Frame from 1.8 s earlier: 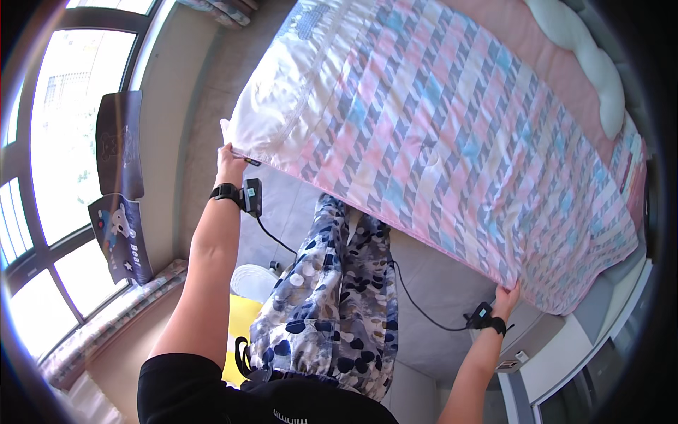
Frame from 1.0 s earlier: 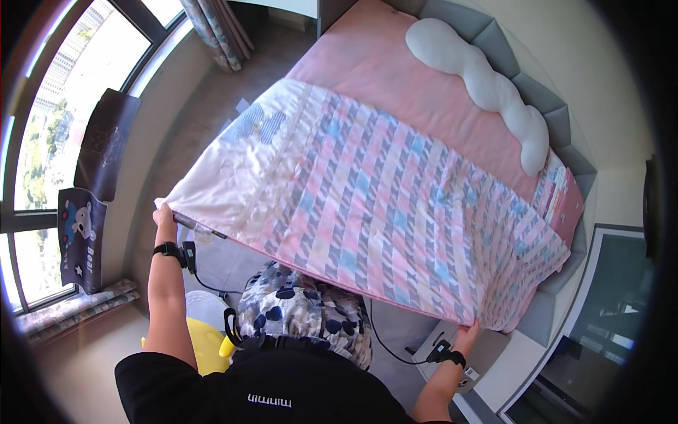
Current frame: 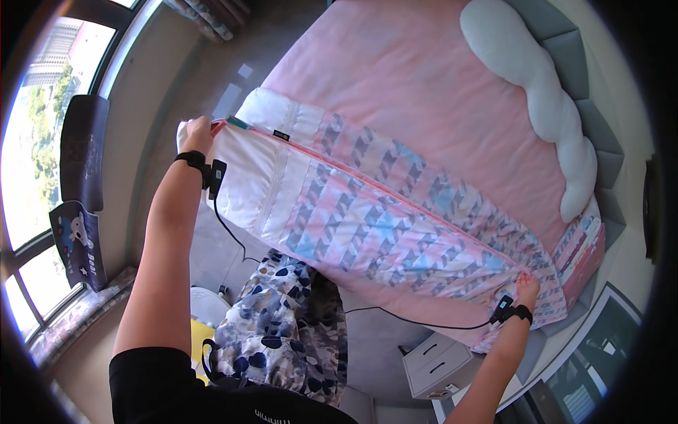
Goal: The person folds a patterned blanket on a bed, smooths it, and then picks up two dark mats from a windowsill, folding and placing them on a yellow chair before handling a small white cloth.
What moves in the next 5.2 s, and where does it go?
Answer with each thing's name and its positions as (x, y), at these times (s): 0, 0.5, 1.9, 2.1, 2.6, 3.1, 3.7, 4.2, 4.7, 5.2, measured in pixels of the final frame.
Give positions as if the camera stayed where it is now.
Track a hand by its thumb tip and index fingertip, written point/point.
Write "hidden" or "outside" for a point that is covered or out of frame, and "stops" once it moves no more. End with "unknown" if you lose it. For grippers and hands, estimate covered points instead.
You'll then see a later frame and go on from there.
pink and blue patterned blanket: (392, 217) (436, 188) (436, 188) (436, 188) (436, 188) (436, 188) (436, 188) (499, 284) (500, 286) (531, 334)
left hand: (206, 118)/(209, 115) (228, 107)/(233, 105) (383, 346)/(394, 335) (408, 363)/(422, 353) (440, 354)/(450, 343) (487, 345)/(495, 336) (502, 354)/(509, 343) (509, 374)/(514, 364) (507, 375)/(513, 366) (504, 371)/(519, 357)
right hand: (532, 271)/(528, 269) (504, 239)/(499, 234) (390, 400)/(398, 395) (371, 411)/(377, 408) (408, 406)/(413, 402) (448, 393)/(452, 390) (479, 353)/(477, 352) (472, 329)/(471, 326) (465, 335)/(463, 332) (516, 345)/(511, 346)

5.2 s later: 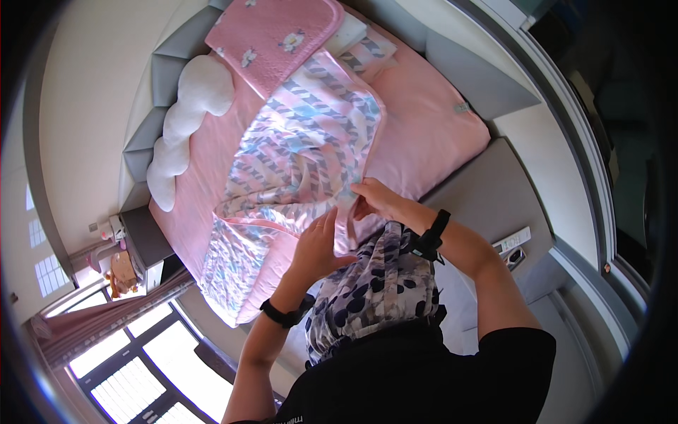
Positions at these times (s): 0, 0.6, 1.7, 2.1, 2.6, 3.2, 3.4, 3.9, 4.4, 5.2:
pink and blue patterned blanket: (281, 185) (274, 186) (298, 192) (292, 205) (312, 205) (308, 204) (307, 201) (275, 199) (248, 223) (213, 303)
left hand: (352, 251)/(335, 207) (319, 223)/(314, 210) (306, 262)/(311, 250) (323, 265)/(332, 254) (356, 245)/(369, 238) (359, 252)/(373, 242) (359, 235)/(369, 227) (316, 168)/(318, 160) (335, 178)/(331, 161) (279, 258)/(284, 256)
right hand: (350, 183)/(346, 194) (331, 214)/(322, 208) (380, 151)/(373, 143) (429, 151)/(422, 149) (430, 157)/(429, 152) (398, 121)/(399, 114) (389, 111)/(390, 105) (339, 133)/(337, 124) (353, 163)/(347, 149) (301, 129)/(284, 103)

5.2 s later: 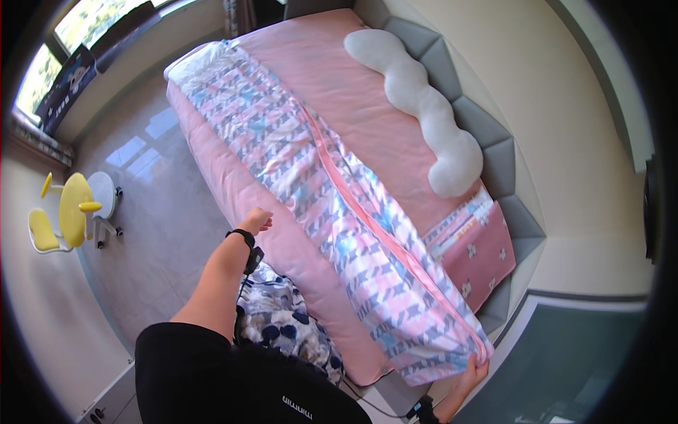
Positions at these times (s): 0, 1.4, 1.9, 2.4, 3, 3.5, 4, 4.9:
pink and blue patterned blanket: (323, 201) (318, 186) (362, 223) (361, 229) (331, 216) (314, 193) (314, 193) (299, 178)
left hand: (272, 211)/(270, 215) (277, 210)/(266, 204) (258, 229)/(248, 218) (274, 226)/(266, 209) (303, 233)/(303, 210) (282, 241)/(277, 219) (245, 187)/(243, 171) (224, 173)/(229, 160)
right hand: (472, 352)/(481, 343) (480, 319)/(484, 318) (471, 313)/(473, 313) (407, 323)/(407, 328) (412, 318)/(413, 315) (396, 325)/(394, 329) (349, 274)/(349, 273) (381, 227)/(383, 224)

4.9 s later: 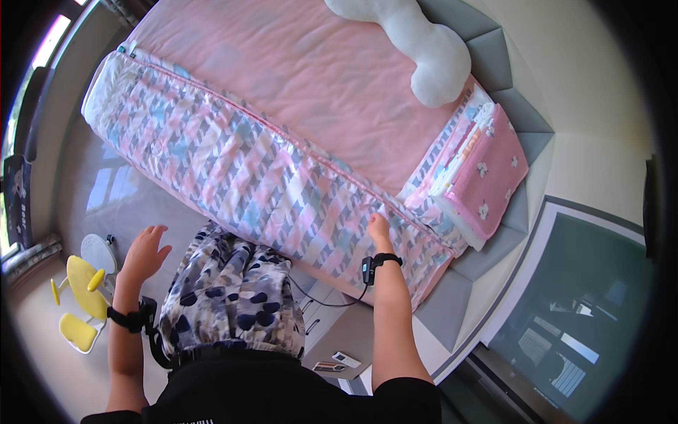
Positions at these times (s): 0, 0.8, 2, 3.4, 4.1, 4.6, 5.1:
pink and blue patterned blanket: (260, 175) (266, 184) (210, 119) (210, 119) (210, 119) (204, 134) (191, 125)
left hand: (167, 247)/(165, 227) (189, 277)/(182, 254) (82, 282)/(74, 270) (20, 161)/(19, 156) (64, 80)/(67, 79) (90, 71)/(91, 80) (76, 65)/(86, 62)
right hand: (368, 217)/(369, 214) (387, 199)/(390, 194) (214, 266)/(216, 253) (96, 116)/(102, 103) (43, 106)/(51, 98) (25, 135)/(32, 130) (31, 113)/(38, 108)

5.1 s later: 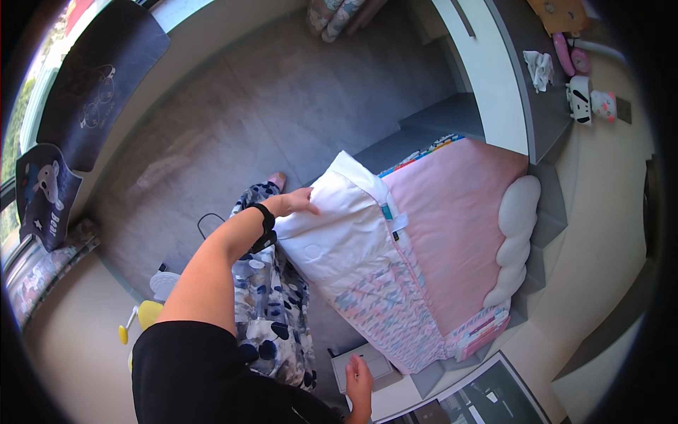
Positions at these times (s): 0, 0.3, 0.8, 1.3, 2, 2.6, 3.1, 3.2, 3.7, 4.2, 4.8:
left hand: (322, 212)/(324, 198) (343, 236)/(347, 223) (339, 257)/(339, 245) (340, 260)/(340, 254) (300, 242)/(310, 224) (297, 236)/(307, 228) (304, 251)/(321, 244) (298, 250)/(316, 244) (275, 218)/(277, 212) (270, 216)/(264, 213) (272, 185)/(272, 179)
right hand: (348, 364)/(354, 354) (354, 330)/(363, 316) (353, 257)/(363, 243) (355, 269)/(357, 267) (408, 291)/(414, 292) (387, 327)/(394, 328) (379, 334)/(383, 334) (377, 334)/(382, 334) (382, 314)/(388, 314) (401, 250)/(407, 252) (327, 254)/(330, 239)

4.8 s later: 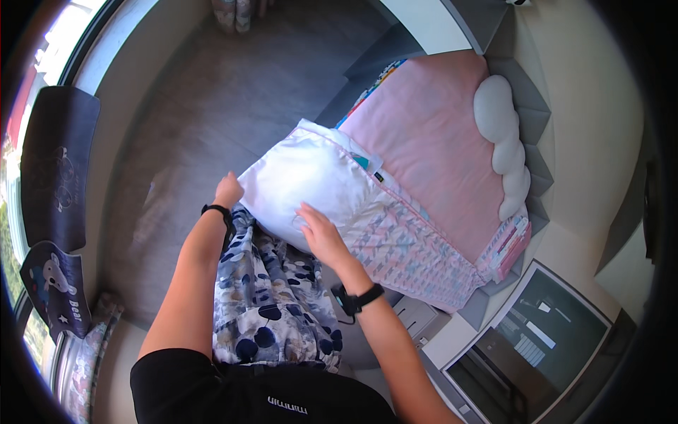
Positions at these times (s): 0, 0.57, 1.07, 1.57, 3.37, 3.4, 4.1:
left hand: (238, 183)/(236, 178) (341, 159)/(345, 155) (329, 144)/(327, 140) (254, 162)/(238, 160) (353, 305)/(357, 289) (345, 302)/(349, 286) (380, 327)/(390, 317)
right hand: (304, 226)/(300, 210) (347, 329)/(348, 325) (341, 335)/(343, 330) (348, 324)/(348, 320) (371, 351)/(373, 347) (372, 351)/(375, 348) (380, 364)/(383, 359)

